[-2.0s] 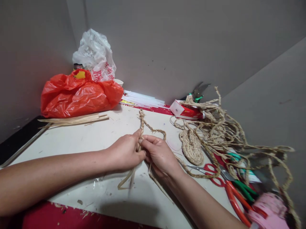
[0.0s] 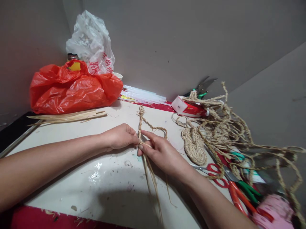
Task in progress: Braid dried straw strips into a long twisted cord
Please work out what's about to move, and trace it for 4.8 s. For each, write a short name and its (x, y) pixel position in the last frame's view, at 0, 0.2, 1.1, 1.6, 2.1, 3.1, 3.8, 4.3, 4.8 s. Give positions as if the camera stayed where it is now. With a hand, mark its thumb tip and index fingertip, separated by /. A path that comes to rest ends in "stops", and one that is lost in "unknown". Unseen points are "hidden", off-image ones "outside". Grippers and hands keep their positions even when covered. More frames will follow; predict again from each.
left hand: (141, 142)/(136, 147) (140, 143)/(137, 147) (143, 140)/(136, 145) (144, 137)/(136, 141) (143, 140)/(139, 146) (136, 137)/(138, 141) (140, 143)/(140, 153) (141, 143)/(135, 151) (144, 145)/(139, 149)
right hand: (141, 145)/(136, 133) (143, 146)/(136, 140) (137, 145)/(138, 158) (155, 130)/(155, 144) (140, 138)/(141, 149) (138, 141)/(140, 148) (138, 147)/(137, 155) (139, 144)/(139, 160) (138, 182)/(152, 197)

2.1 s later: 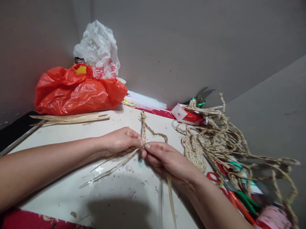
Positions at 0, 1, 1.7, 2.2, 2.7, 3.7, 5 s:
left hand: (147, 145)/(142, 151) (140, 141)/(141, 146) (144, 148)/(143, 158) (144, 148)/(138, 156) (148, 150)/(142, 154) (139, 150)/(133, 160) (146, 150)/(142, 161)
right hand: (144, 143)/(144, 155) (142, 146)/(144, 153) (141, 152)/(140, 160) (143, 150)/(142, 165) (143, 188)/(157, 204) (141, 146)/(147, 160) (140, 151)/(139, 163)

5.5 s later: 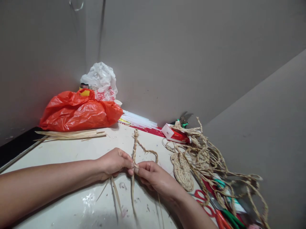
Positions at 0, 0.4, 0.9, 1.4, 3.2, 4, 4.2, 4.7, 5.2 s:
braided straw cord: (134, 149) (135, 149) (135, 148) (137, 147) (133, 149) (137, 151) (137, 152) stops
wide dried straw strip: (70, 134) (70, 134) (70, 134) (70, 134) (70, 134) (66, 137) (64, 138) (61, 140) (93, 174)
right hand: (133, 167)/(133, 178) (137, 164)/(140, 175) (129, 188)/(129, 203) (136, 157)/(133, 168) (132, 167)/(131, 176) (133, 168)/(133, 176) (133, 168)/(132, 176) (132, 171)/(133, 178) (134, 169)/(133, 175)

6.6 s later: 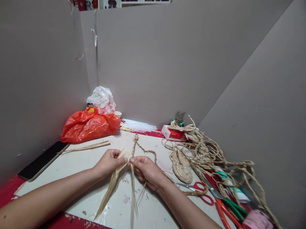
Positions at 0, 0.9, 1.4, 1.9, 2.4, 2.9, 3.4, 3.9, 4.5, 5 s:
wide dried straw strip: (113, 180) (119, 185) (116, 157) (63, 147) (76, 142) stops
left hand: (131, 160)/(129, 163) (131, 165)/(132, 164) (116, 136)/(114, 137) (89, 124)/(88, 122) (135, 168)/(130, 163) (130, 153)/(128, 158) (130, 159)/(131, 165) (130, 162)/(133, 166) (127, 164)/(126, 169) (129, 164)/(127, 169)
right hand: (130, 158)/(131, 165) (129, 160)/(136, 167) (128, 164)/(136, 169) (128, 165)/(136, 170) (130, 157)/(135, 166) (131, 159)/(133, 166) (132, 160)/(132, 166) (133, 159)/(136, 165) (132, 159)/(135, 167) (133, 159)/(137, 168)

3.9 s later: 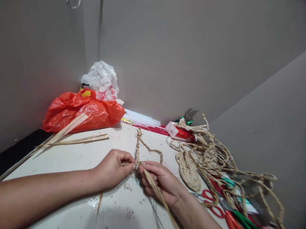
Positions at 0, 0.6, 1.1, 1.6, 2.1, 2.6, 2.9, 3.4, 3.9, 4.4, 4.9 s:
left hand: (136, 167)/(138, 171) (131, 169)/(128, 174) (134, 169)/(129, 174) (135, 168)/(134, 174) (136, 170)/(132, 170) (138, 170)/(133, 171) (137, 171)/(132, 172) (138, 170)/(136, 174) (139, 171)/(136, 170) (140, 168)/(137, 169) (134, 172)/(137, 179)
right hand: (141, 165)/(143, 171) (139, 163)/(142, 174) (140, 164)/(143, 175) (136, 167)/(143, 179) (134, 173)/(144, 181) (135, 174)/(141, 185) (140, 173)/(145, 185) (133, 177)/(132, 193) (130, 189)/(137, 204) (135, 164)/(136, 177) (135, 166)/(136, 179)

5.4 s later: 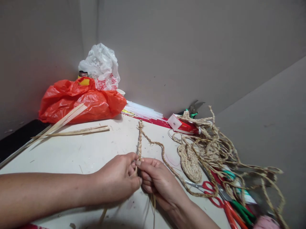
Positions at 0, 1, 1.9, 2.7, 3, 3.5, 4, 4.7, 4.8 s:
left hand: (139, 178)/(142, 172) (140, 164)/(137, 173) (138, 168)/(134, 170) (140, 169)/(135, 173) (140, 167)/(133, 171) (127, 168)/(124, 177) (93, 120)/(87, 123) (76, 107)/(67, 108) (75, 109)/(69, 110)
right hand: (136, 161)/(139, 172) (135, 165)/(138, 175) (134, 187)/(138, 203) (135, 159)/(139, 176) (136, 159)/(143, 174) (138, 158)/(143, 168) stops

